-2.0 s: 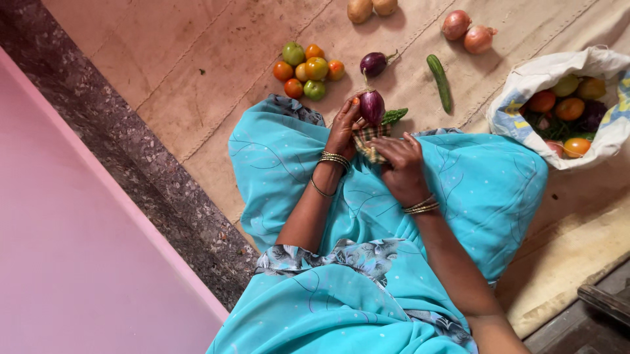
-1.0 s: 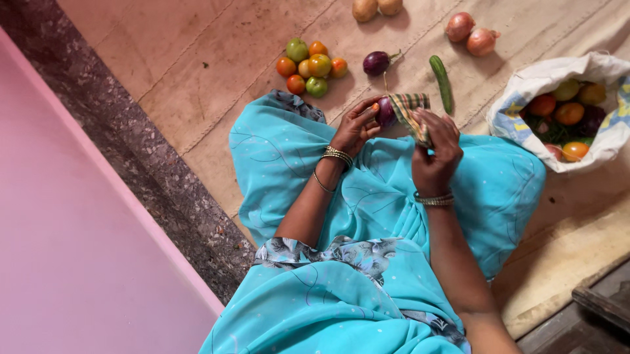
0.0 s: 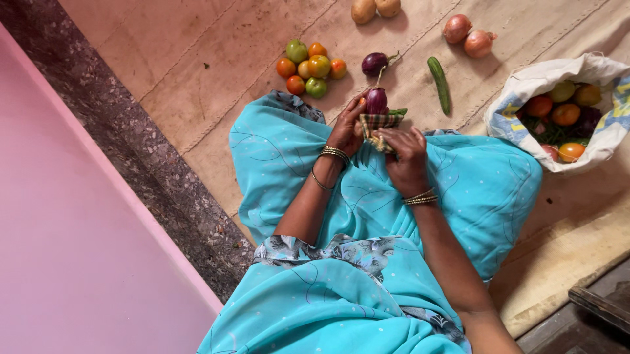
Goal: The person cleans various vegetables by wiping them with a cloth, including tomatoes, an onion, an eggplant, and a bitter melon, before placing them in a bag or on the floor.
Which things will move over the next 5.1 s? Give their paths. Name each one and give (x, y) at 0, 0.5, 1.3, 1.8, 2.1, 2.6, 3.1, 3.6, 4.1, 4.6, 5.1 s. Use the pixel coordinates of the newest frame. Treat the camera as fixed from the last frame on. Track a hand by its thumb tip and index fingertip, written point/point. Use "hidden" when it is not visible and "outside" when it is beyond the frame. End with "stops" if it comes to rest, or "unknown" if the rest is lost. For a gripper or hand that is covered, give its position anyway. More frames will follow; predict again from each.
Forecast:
checked cloth: (378, 128) (397, 110) (398, 113) (391, 123) (395, 114) (378, 126) (377, 124) (394, 115) (373, 127) (374, 124) (395, 115)
right hand: (388, 148)/(376, 131) (409, 128)/(408, 110) (410, 129)/(408, 112) (396, 141)/(391, 125) (406, 132)/(403, 114) (387, 145)/(377, 128) (384, 143)/(375, 126) (406, 131)/(403, 114) (380, 142)/(373, 128) (381, 139)/(372, 125) (405, 136)/(401, 118)

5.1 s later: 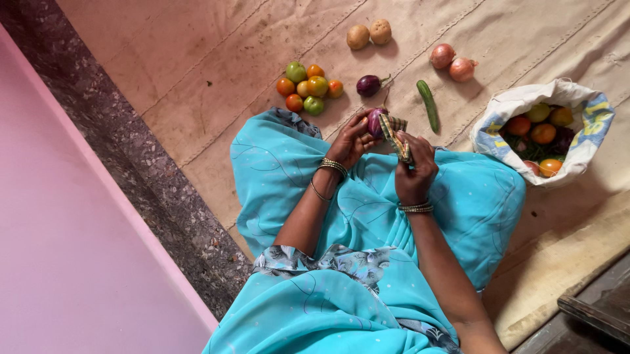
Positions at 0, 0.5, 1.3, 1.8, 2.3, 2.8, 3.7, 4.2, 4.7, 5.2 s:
checked cloth: (394, 132) (367, 146) (370, 146) (393, 137) (398, 139) (374, 153) (395, 136) (406, 151) (448, 138) (439, 134)
small purple eggplant with long stem: (376, 123) (371, 119) (376, 118) (376, 130) (372, 124) (370, 121) (370, 124) (351, 118) (385, 118) (395, 117)
left hand: (363, 119)/(372, 110) (359, 119)/(368, 107) (363, 124)/(371, 108) (371, 130)/(379, 115) (359, 123)/(367, 111) (358, 122)/(362, 108) (357, 120)/(370, 114) (343, 118)/(348, 112) (390, 127)/(383, 109) (395, 131)/(395, 105)
right hand: (403, 152)/(400, 135) (380, 167)/(367, 148) (378, 165)/(368, 148) (402, 156)/(398, 138) (405, 161)/(401, 140) (384, 169)/(377, 154) (403, 156)/(402, 136) (412, 161)/(411, 145) (454, 144)/(457, 135) (445, 140)/(445, 136)

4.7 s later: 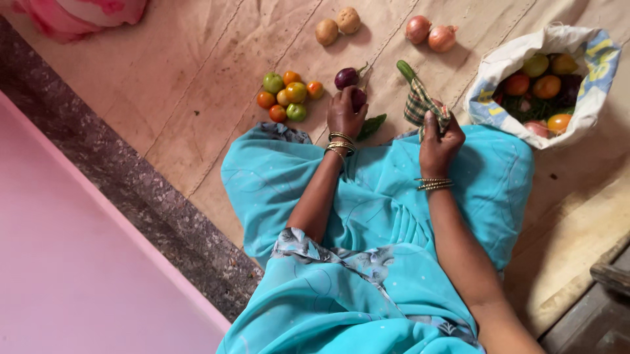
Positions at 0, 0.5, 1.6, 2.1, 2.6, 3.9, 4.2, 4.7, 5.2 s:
checked cloth: (423, 106) (415, 103) (404, 120) (403, 122) (400, 127) (389, 123) (382, 128) (369, 127) (363, 123)
left hand: (367, 104)/(356, 88) (374, 107)/(367, 81) unknown
right hand: (430, 112)/(432, 102) (422, 109)/(423, 104) (408, 121)/(409, 118) (408, 123)/(409, 121) (404, 128)/(404, 126) (393, 122)/(395, 113) (388, 129)/(390, 121) (376, 127)/(377, 125) (369, 124)/(369, 123)

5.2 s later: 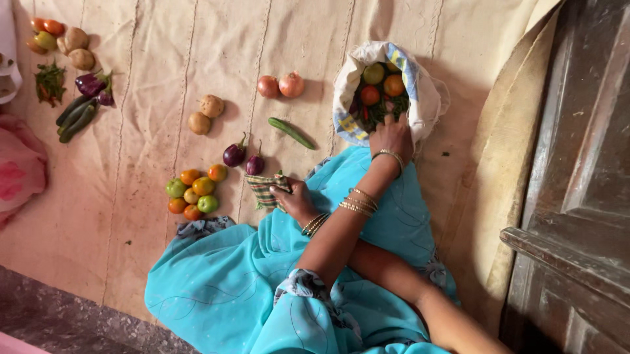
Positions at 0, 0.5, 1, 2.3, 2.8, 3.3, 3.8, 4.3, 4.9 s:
checked cloth: (266, 190) (258, 193) (251, 207) (251, 212) (259, 211) (261, 212) (297, 165) (263, 185) (259, 204)
left hand: (405, 132)/(405, 123) (391, 102)/(385, 93) (396, 113)/(379, 88) (378, 109)/(380, 97) (382, 104)/(386, 102) (378, 93)/(375, 84) (247, 185)/(245, 169) (257, 185)/(256, 173) (254, 179)/(252, 169)
right hand: (271, 188)/(271, 187) (264, 196)/(262, 193) (255, 208)/(255, 203) (255, 211)/(252, 205) (263, 210)/(261, 205) (267, 211)/(265, 204) (293, 166)/(292, 160) (269, 188)/(263, 181) (276, 208)/(261, 202)

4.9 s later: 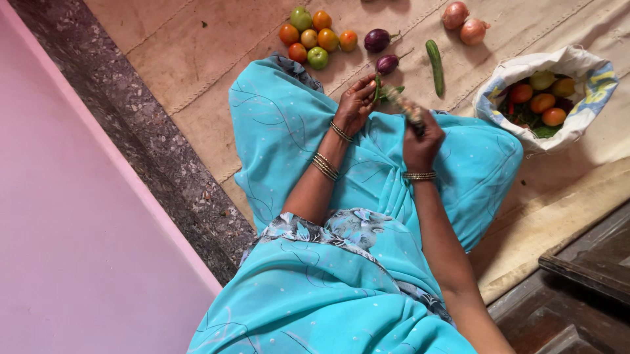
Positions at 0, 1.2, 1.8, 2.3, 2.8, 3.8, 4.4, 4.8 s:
checked cloth: (402, 103) (405, 101) (413, 95) (401, 107) (404, 104) (440, 97) (432, 103) (441, 102)
green chili: (377, 88) hidden (388, 94) (390, 87) (392, 90) (392, 91) (385, 85) (379, 91)
left hand: (372, 86)/(376, 77) (388, 105)/(395, 95) (388, 94)/(393, 86) (387, 96)/(392, 87) (389, 98)/(395, 91) (390, 100)/(393, 104) (389, 97)/(393, 102) (385, 99)/(386, 104)
right hand: (409, 118)/(408, 103) (409, 126)/(407, 106) (419, 105)/(422, 91) (407, 125)/(402, 109) (409, 121)/(406, 106) (440, 112)/(444, 96) (428, 114)/(431, 99) (440, 113)/(444, 98)

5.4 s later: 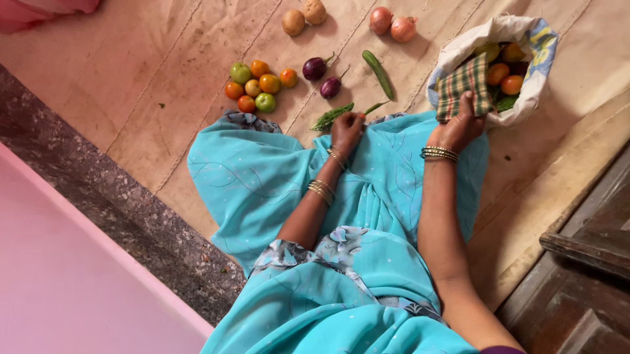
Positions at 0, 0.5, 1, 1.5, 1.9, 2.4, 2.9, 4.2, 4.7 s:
checked cloth: (463, 87) (469, 83) (466, 88) (494, 76) (486, 79) (462, 86) (451, 97) (352, 171) (341, 195)
green chili: (374, 108) (403, 88) (408, 89) (397, 88) stops
dark round eggplant: hidden hidden hidden hidden hidden hidden hidden (350, 179) (336, 185)
left hand: (363, 115)/(363, 120) (402, 98)/(404, 96) (430, 103)/(430, 101) (456, 98)/(461, 98) (453, 102)/(456, 100) (459, 101)/(461, 94) (463, 100)/(462, 88) (353, 194)/(346, 168) (322, 193)/(329, 172)
right hand: (465, 94)/(475, 84) (475, 88)/(484, 79) (470, 94)/(477, 87) (490, 92)/(499, 77) (482, 94)/(491, 82) (460, 98)/(466, 87) (454, 104)/(459, 95) (364, 180)/(363, 168) (344, 201)/(341, 191)

